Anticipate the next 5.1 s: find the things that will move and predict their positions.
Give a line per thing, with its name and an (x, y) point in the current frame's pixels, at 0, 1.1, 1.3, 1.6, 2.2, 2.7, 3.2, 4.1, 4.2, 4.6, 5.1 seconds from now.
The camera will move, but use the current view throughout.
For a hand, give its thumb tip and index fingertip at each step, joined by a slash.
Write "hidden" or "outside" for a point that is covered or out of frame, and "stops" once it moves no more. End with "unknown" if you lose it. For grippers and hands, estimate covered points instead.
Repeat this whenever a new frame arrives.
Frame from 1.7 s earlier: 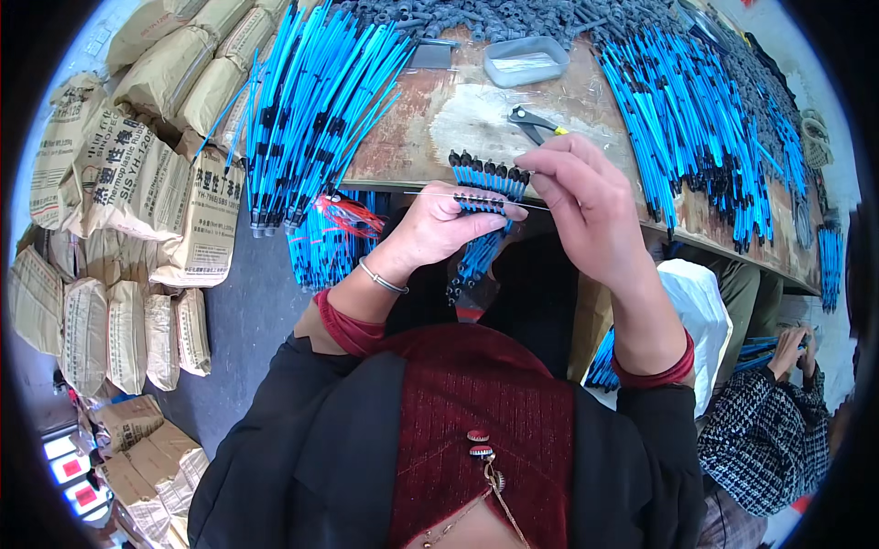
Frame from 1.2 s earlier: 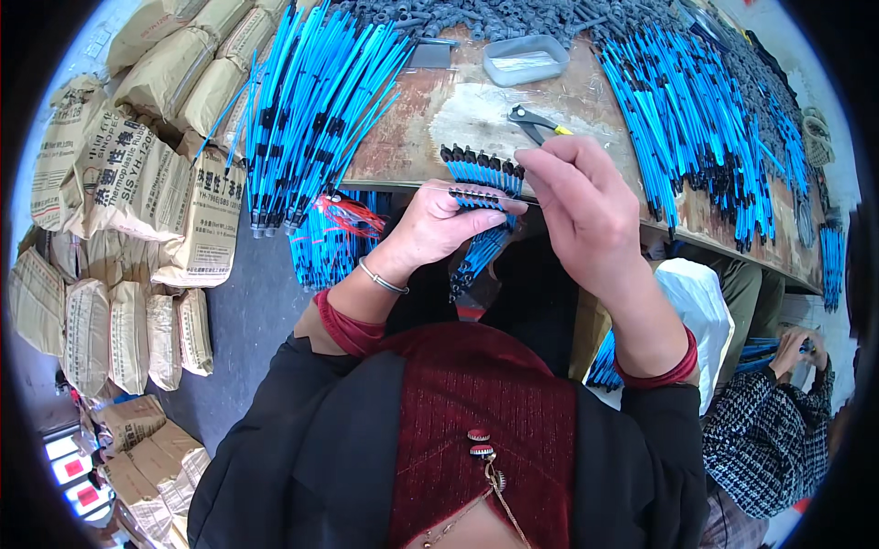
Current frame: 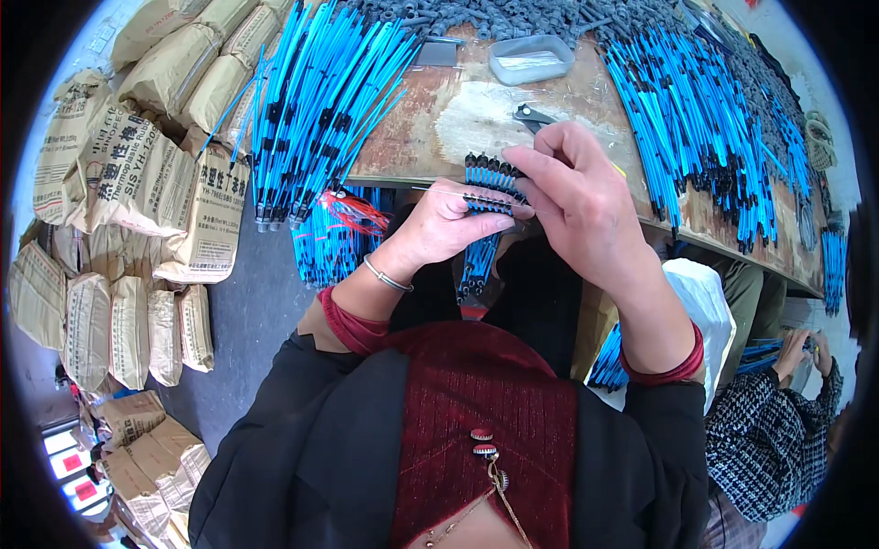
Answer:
bundle of blue umbrella ribs with black joints: (486, 213) (497, 211) (482, 162) (459, 105) (478, 253) (482, 256) (493, 257) (483, 249) (482, 250) (481, 245) (481, 241)
thin metal wire: hidden hidden hidden hidden (586, 30) (577, 92) (557, 178) (535, 159) (533, 157) (529, 154) (522, 150)
left hand: (507, 224)/(524, 211) (510, 220)/(523, 211) (500, 176)/(511, 162) (470, 68)/(480, 50) (474, 279)/(492, 261) (474, 287)/(492, 270) (479, 289)/(500, 271) (472, 285)/(498, 268) (472, 285)/(497, 268) (471, 278)/(498, 261) (471, 272)/(493, 263)
right hand: (534, 182)/(512, 151) (563, 175)/(564, 151) (587, 144)/(600, 114) (590, 161)/(603, 132) (532, 56)/(534, 51) (550, 88)/(548, 82) (573, 190)/(567, 180) (551, 165)/(546, 157) (550, 164)/(545, 156) (546, 163)/(542, 155) (538, 154)/(538, 147)

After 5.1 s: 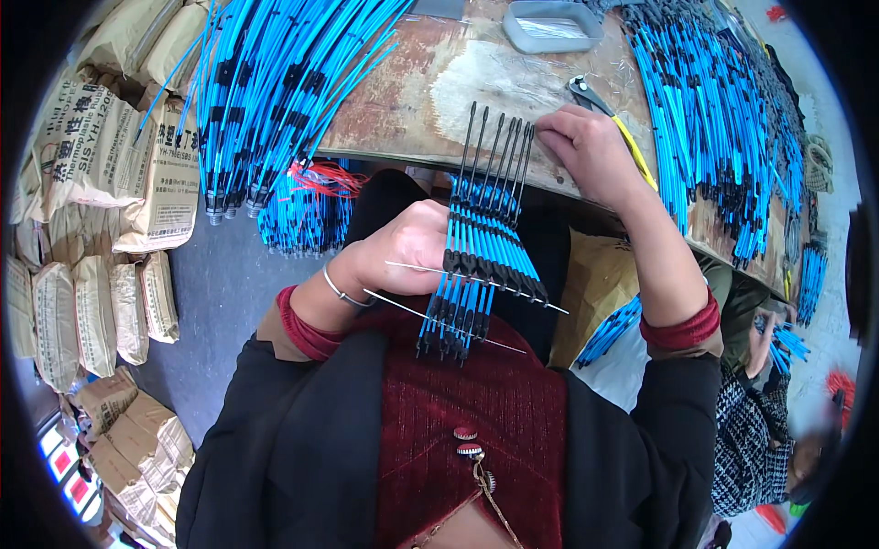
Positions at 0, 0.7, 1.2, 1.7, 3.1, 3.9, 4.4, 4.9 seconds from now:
bundle of blue umbrella ribs with black joints: (482, 243) (482, 241) (485, 234) (484, 230) (478, 224) (478, 218) (473, 218) (471, 213)
thin metal wire: (530, 128) (549, 136) (548, 137) (543, 130) (546, 132) (536, 119) (521, 105) (525, 107)
right hand: (549, 136)/(549, 127) (581, 155)/(560, 139) (579, 151)/(563, 141) (575, 142)/(558, 133) (579, 144)/(563, 134) (569, 137)/(554, 124) (556, 125)/(532, 110) (562, 131)/(536, 113)

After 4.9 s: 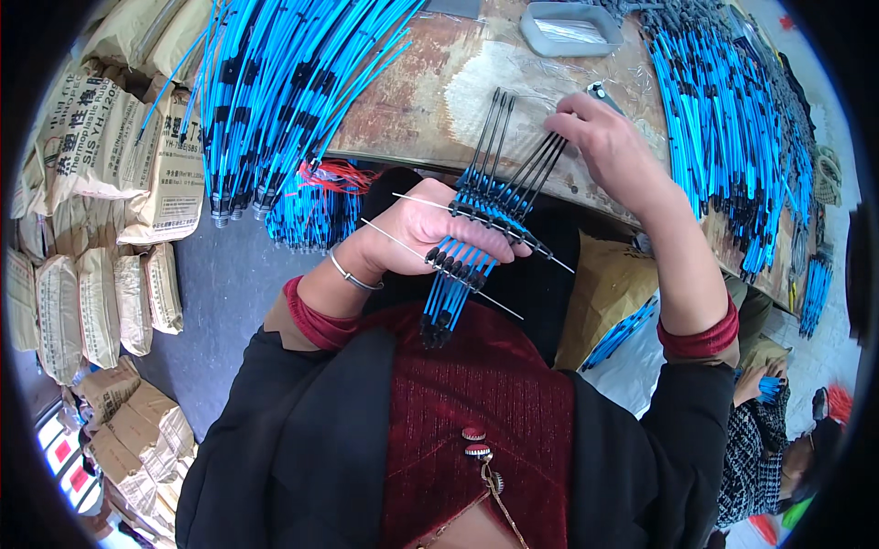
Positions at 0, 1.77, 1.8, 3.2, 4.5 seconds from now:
bundle of blue umbrella ribs with black joints: (483, 222) (486, 222) (485, 218) (473, 307) (495, 274)
thin metal wire: (541, 113) (519, 106) (519, 105) hidden hidden
left hand: (489, 256)/(510, 242) (491, 267)/(511, 253) (491, 266)/(510, 252) (483, 334)/(496, 325) (485, 252)/(491, 234)
right hand: (578, 138)/(552, 119) (558, 126)/(534, 116) (556, 126)/(533, 116) (476, 300)/(455, 279) (477, 260)/(502, 241)

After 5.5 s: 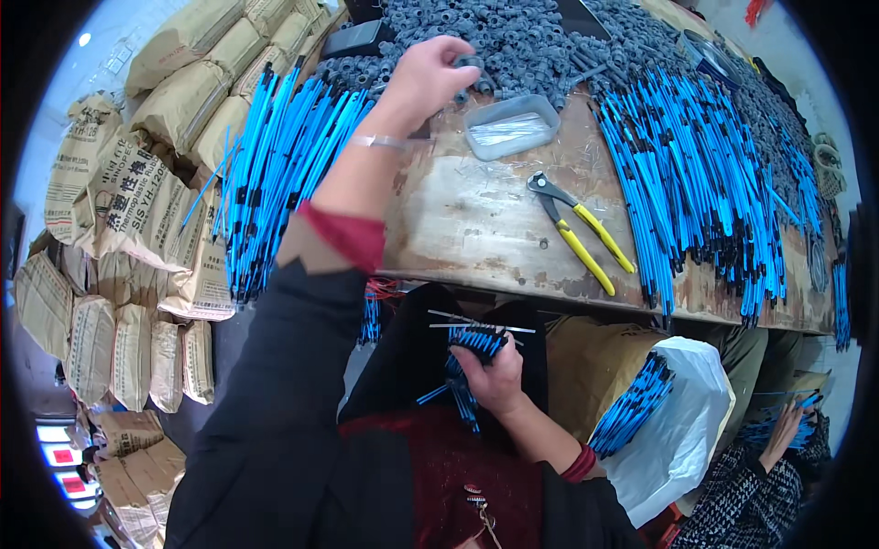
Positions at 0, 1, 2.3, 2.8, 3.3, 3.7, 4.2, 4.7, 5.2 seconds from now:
bundle of blue umbrella ribs with black joints: (471, 362) (460, 354) (448, 354) (444, 346) (438, 357) (431, 354) (425, 370) (427, 379) (446, 374)
gray plastic umbrella hub: (467, 66) (424, 297) (415, 306) (411, 302) (407, 315) (399, 317) (394, 341) (393, 344) (428, 336)
left hand: (472, 73)/(469, 59) (411, 302)/(427, 269) (415, 330)/(409, 288) (413, 329)/(404, 292) (405, 333)/(399, 301) (396, 338)/(397, 304) (389, 359)/(394, 328) (388, 363)/(396, 333) (422, 350)/(434, 318)
right hand: (454, 347)/(477, 330) (443, 344)/(464, 325) (437, 345)/(454, 326) (433, 334)/(452, 312) (428, 340)/(445, 316) (423, 345)/(440, 330) (419, 357)/(432, 344) (417, 361)/(427, 345) (438, 362)/(428, 351)

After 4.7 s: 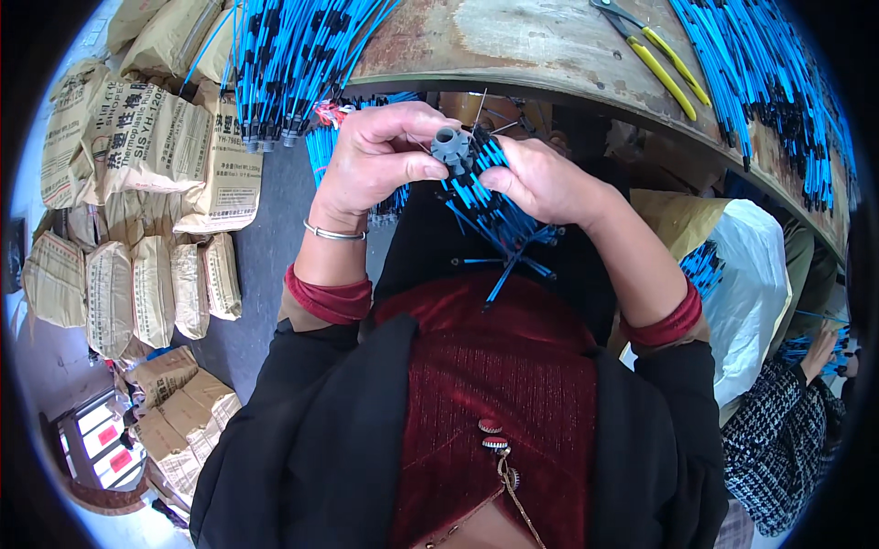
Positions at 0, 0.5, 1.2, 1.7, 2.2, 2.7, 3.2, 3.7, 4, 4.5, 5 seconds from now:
bundle of blue umbrella ribs with black joints: (489, 206) (511, 201) (477, 176) (462, 185) (459, 183) (455, 196) (469, 221) (457, 214) (480, 202) (498, 212) (497, 239)
yellow-handled pliers: (647, 47) (647, 47) (647, 47) (647, 47) (647, 47) (647, 47) (647, 47) (647, 47) (647, 47) (644, 36) (617, 185)
gray plastic umbrella hub: (450, 147) (496, 134) (448, 108) (424, 121) (419, 117) (414, 125) (430, 166) (411, 147) (445, 128) (487, 147) (498, 163)
left hand: (443, 174)/(454, 131) (489, 152)/(502, 112) (458, 128)/(440, 93) (440, 134)/(432, 106) (436, 128)/(430, 108) (439, 142)/(440, 109) (469, 195)/(459, 155) (458, 160)/(449, 134) (482, 129)/(476, 126) (529, 167)/(541, 131) (551, 245)/(554, 150)
right hand: (477, 178)/(485, 167) (504, 181)/(486, 176) (486, 161)/(492, 147) (460, 162)/(474, 157) (453, 165)/(473, 165) (444, 164)/(463, 165) (474, 207)/(483, 195) (453, 183)/(457, 176) (497, 172)/(497, 162) (642, 48)/(659, 27) (652, 214)/(626, 136)

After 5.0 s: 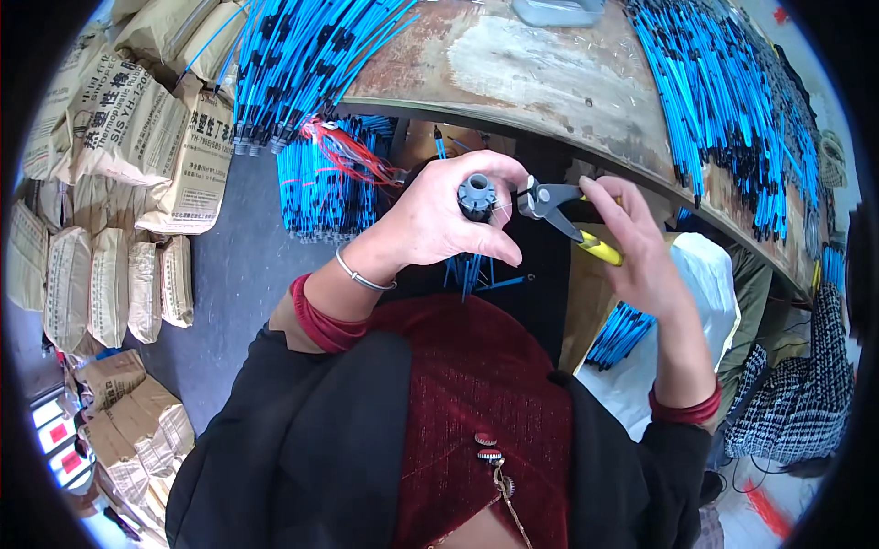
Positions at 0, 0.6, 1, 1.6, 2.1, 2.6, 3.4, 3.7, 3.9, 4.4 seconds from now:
yellow-handled pliers: (577, 220) (594, 222) (593, 225) (602, 221) (593, 261) (586, 277) (570, 284) (580, 261) (574, 272) (586, 262)
gray plastic umbrella hub: (477, 194) (496, 208) (512, 204) (511, 194) (518, 218) (509, 222) (498, 208) (509, 208) (508, 212) (508, 205)
left hand: (517, 268)/(526, 186) (529, 289)/(542, 206) (551, 273)/(547, 197) (544, 256)/(538, 202) (547, 260)/(537, 213) (530, 284)/(539, 240) (528, 261)/(531, 227) (540, 252)/(535, 228) stops
right hand: (605, 245)/(588, 178) (642, 249)/(602, 193) (649, 241)/(607, 190) (630, 225)/(622, 209) (627, 282)/(617, 236) (598, 322)/(601, 254) (591, 345)/(548, 297) (598, 295)/(590, 239) (589, 298)/(579, 263) (597, 301)/(591, 294)

